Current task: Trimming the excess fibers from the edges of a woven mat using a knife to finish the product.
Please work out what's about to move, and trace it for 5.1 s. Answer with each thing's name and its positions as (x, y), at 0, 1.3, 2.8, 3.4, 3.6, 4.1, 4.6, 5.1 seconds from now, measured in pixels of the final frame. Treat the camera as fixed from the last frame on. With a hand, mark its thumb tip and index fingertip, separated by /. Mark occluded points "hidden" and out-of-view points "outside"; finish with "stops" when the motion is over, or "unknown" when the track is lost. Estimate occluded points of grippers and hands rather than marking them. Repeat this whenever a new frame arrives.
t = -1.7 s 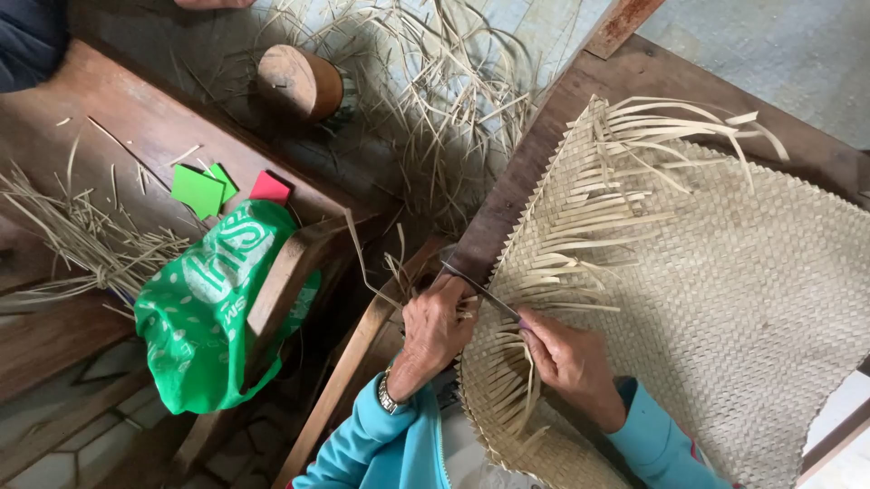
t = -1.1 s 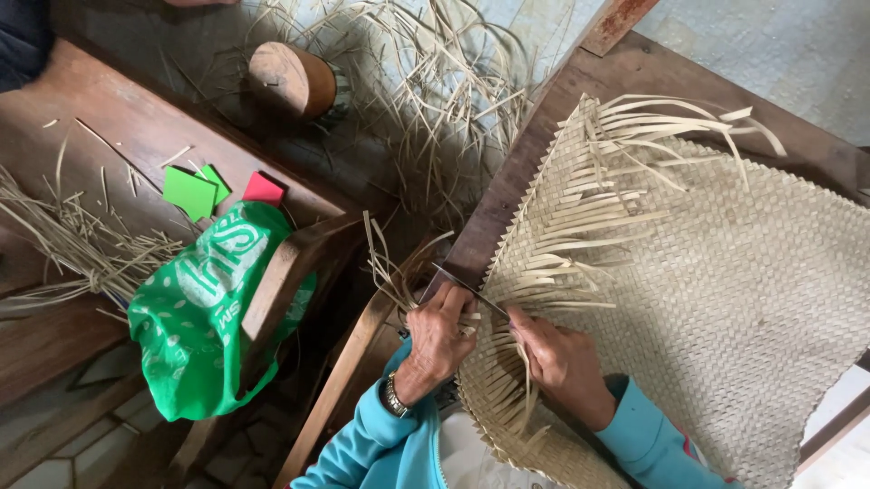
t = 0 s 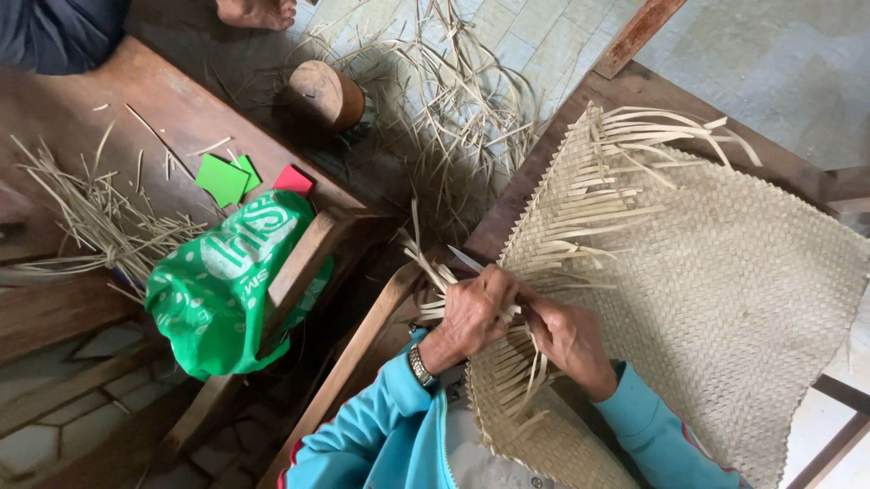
purple-handled knife: (487, 276) (333, 300) (202, 358) (247, 321) (264, 295) (425, 238) (487, 280) (485, 291)
woven straw mat: (666, 302) (522, 330) (522, 330) (522, 330) (522, 330) (522, 330) (605, 313) (614, 304)
green printed bag: (228, 285) (228, 285) (250, 259) (255, 259) (269, 257) (222, 304) stops
bunch of trimmed straw fibers: (438, 283) (210, 442) (298, 318) hidden hidden hidden hidden hidden
bunch of trimmed straw fibers: hidden hidden hidden hidden hidden hidden (379, 306) (386, 327)
left hand: (507, 308)/(509, 293) (102, 399)/(134, 387) (213, 291)/(226, 290) (196, 326)/(191, 321) (178, 363)/(168, 353) (231, 451)/(239, 431) (475, 301)/(460, 293) (475, 299)/(469, 300)
right hand: (529, 311)/(516, 293) (349, 327)/(358, 327) (225, 355)/(219, 360) (261, 334)/(259, 330) (282, 318)/(270, 296) (448, 279)/(439, 262) (509, 315)/(505, 288) (506, 318)/(493, 291)

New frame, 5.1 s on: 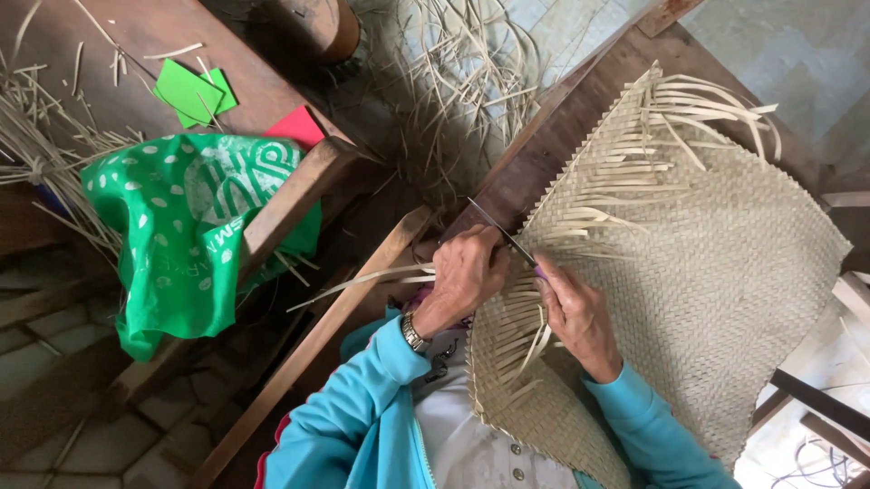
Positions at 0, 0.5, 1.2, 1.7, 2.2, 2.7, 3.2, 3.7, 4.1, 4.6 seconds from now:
woven straw mat: (659, 278) (653, 263) (661, 267) (668, 267) (690, 265) (687, 238) (687, 237) (690, 243) (697, 255) (691, 255)
bunch of trimmed straw fibers: (401, 273) (406, 270) (410, 279) (416, 280) (444, 257) (449, 240) (451, 239) (454, 245) (446, 266) (443, 274)
left hand: (502, 256)/(494, 257) (502, 254)/(494, 254) (499, 253)/(493, 256) (503, 259)/(498, 259) (521, 248)/(514, 249) (523, 237)/(519, 240) (524, 238)/(523, 238) (527, 240)/(525, 239) (530, 252)/(515, 252) (518, 257)/(512, 252)

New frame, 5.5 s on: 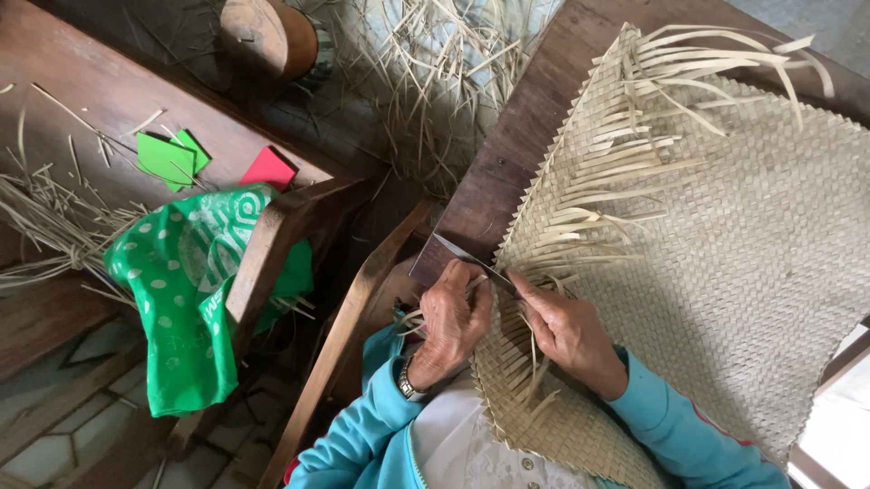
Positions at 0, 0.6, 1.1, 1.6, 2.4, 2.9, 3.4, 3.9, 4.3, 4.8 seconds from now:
purple-handled knife: (489, 272) (498, 277) (493, 278) (495, 279) (483, 286) (521, 287) (523, 294) (523, 295) (525, 298) (517, 299)
woven straw mat: (673, 262) (677, 272) (674, 278) stops
bunch of trimmed straw fibers: (413, 319) (413, 311) (469, 286) (466, 285) (427, 315) (415, 310) (420, 317) stops
left hand: (486, 282)/(486, 280) (488, 278)/(484, 272) (480, 290)/(474, 290) (472, 286)/(472, 271) (500, 303)/(517, 287) (508, 301)/(487, 286) (492, 298)/(493, 294) (493, 299)/(493, 296) (493, 300)/(496, 297) (493, 307)/(495, 295)
right hand: (523, 307)/(504, 275) (525, 305)/(507, 274) (528, 312)/(509, 283) (526, 314)/(511, 283) (523, 320)/(508, 298) (557, 328)/(545, 294) (562, 334)/(552, 302) (559, 336)/(549, 302) (562, 341)/(554, 307) (550, 338)/(544, 306)

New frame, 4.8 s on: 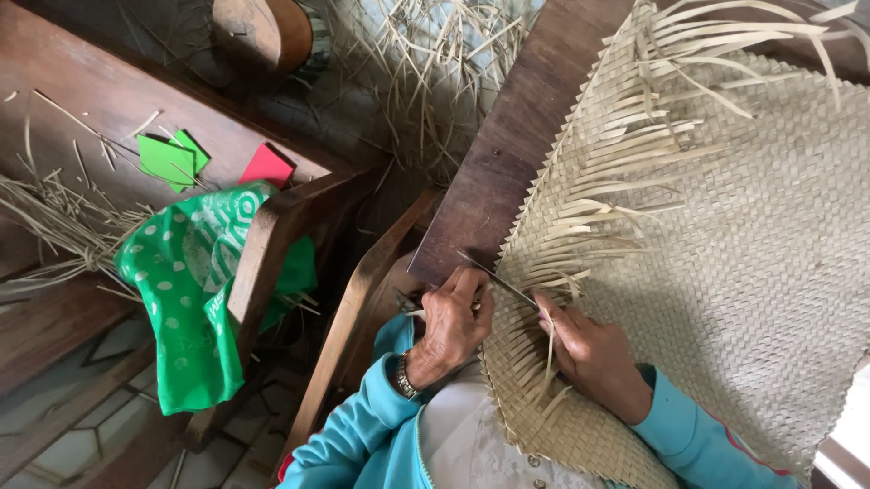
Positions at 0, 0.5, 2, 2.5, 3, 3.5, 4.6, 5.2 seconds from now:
purple-handled knife: (510, 287) (507, 288) (489, 288) (507, 276) (497, 279) (477, 279) (419, 284) (110, 359)
woven straw mat: (677, 258) (682, 263) (676, 254) (678, 254) (677, 255) (665, 256) (458, 397) (458, 397)
green printed bag: (200, 285) (200, 285) (200, 285) (200, 285) (200, 285) (200, 285) (200, 285) (141, 304)
bunch of trimmed straw fibers: (415, 311) (419, 310) (421, 306) (404, 316) (409, 305) (417, 308) outside (70, 461)
left hand: (485, 296)/(485, 283) (485, 301)/(492, 288) (494, 293)/(498, 290) (483, 292)/(471, 281) (480, 292)/(466, 301) (493, 310)/(507, 294) (180, 384)/(119, 423) (120, 372)/(111, 373)
right hand: (546, 324)/(537, 293) (543, 324)/(533, 290) (529, 328)/(516, 307) (538, 320)/(531, 282) (531, 320)/(523, 282) (524, 318)/(513, 277) (436, 325)/(436, 310) (157, 382)/(126, 347)

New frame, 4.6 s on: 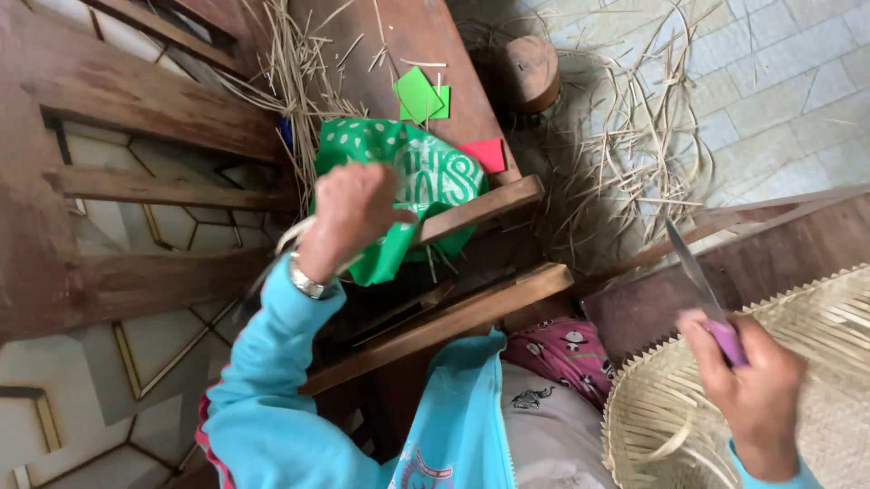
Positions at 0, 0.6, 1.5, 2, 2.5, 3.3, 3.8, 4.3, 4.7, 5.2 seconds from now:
purple-handled knife: (705, 295) (439, 163) (428, 177) (485, 115) (531, 103) (478, 167) (727, 338) outside outside outside
woven straw mat: (754, 394) (754, 394) (754, 394) (754, 394) (754, 394) (754, 394) (754, 394) (754, 394) outside outside
green printed bag: (401, 183) (392, 147) (392, 154) (384, 150) (389, 143) (367, 128) (424, 155) stops
bunch of trimmed straw fibers: (292, 238) (304, 197) (425, 237) hidden hidden hidden hidden hidden hidden hidden
left hand: (414, 218)/(371, 204) (399, 175)/(394, 170) (421, 185)/(423, 180) (390, 186)/(392, 181) (313, 144)/(315, 137) (348, 179)/(320, 181) (387, 223)/(370, 219) (672, 379)/(649, 356) (717, 411)/(730, 391) outside
right hand: (689, 330)/(697, 321) (448, 202)/(455, 165) (432, 194)/(443, 199) (467, 157)/(466, 157) (507, 140)/(505, 140) (469, 200)/(482, 218) (703, 341)/(697, 319) outside outside outside

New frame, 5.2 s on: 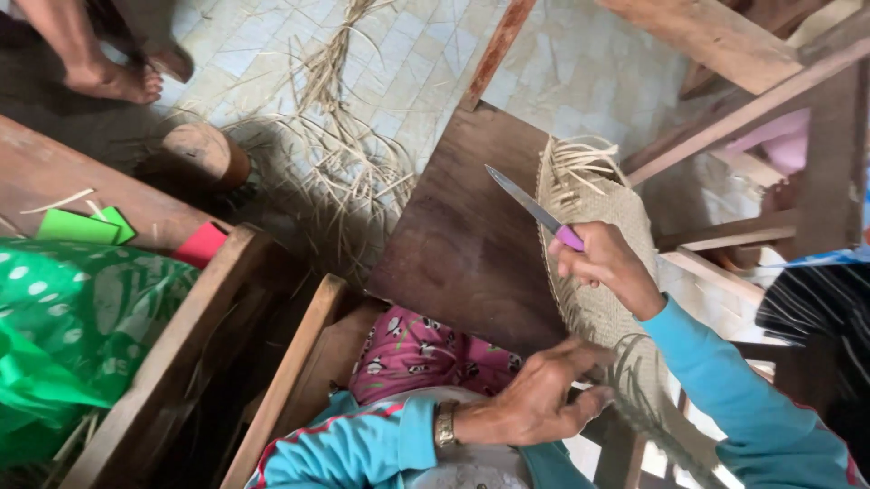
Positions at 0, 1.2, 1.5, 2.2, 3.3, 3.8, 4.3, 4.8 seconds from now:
purple-handled knife: (541, 215) (690, 269) outside (863, 310) (703, 246) (626, 255) (546, 264) (462, 274)
woven straw mat: (612, 292) (663, 298) (819, 350) (656, 285) (549, 245) (565, 237) (524, 202) (503, 210)
left hand: (597, 396)/(613, 360) (673, 304)/(667, 304) (725, 206)/(740, 211) (617, 156)/(621, 163) (440, 153)/(431, 128) (398, 176)/(391, 142) (378, 236)/(365, 241) (378, 287)/(375, 283)
right hand: (560, 258)/(555, 257) (715, 299)/(711, 281) outside (844, 309)/outside (680, 265)/(685, 253) unknown

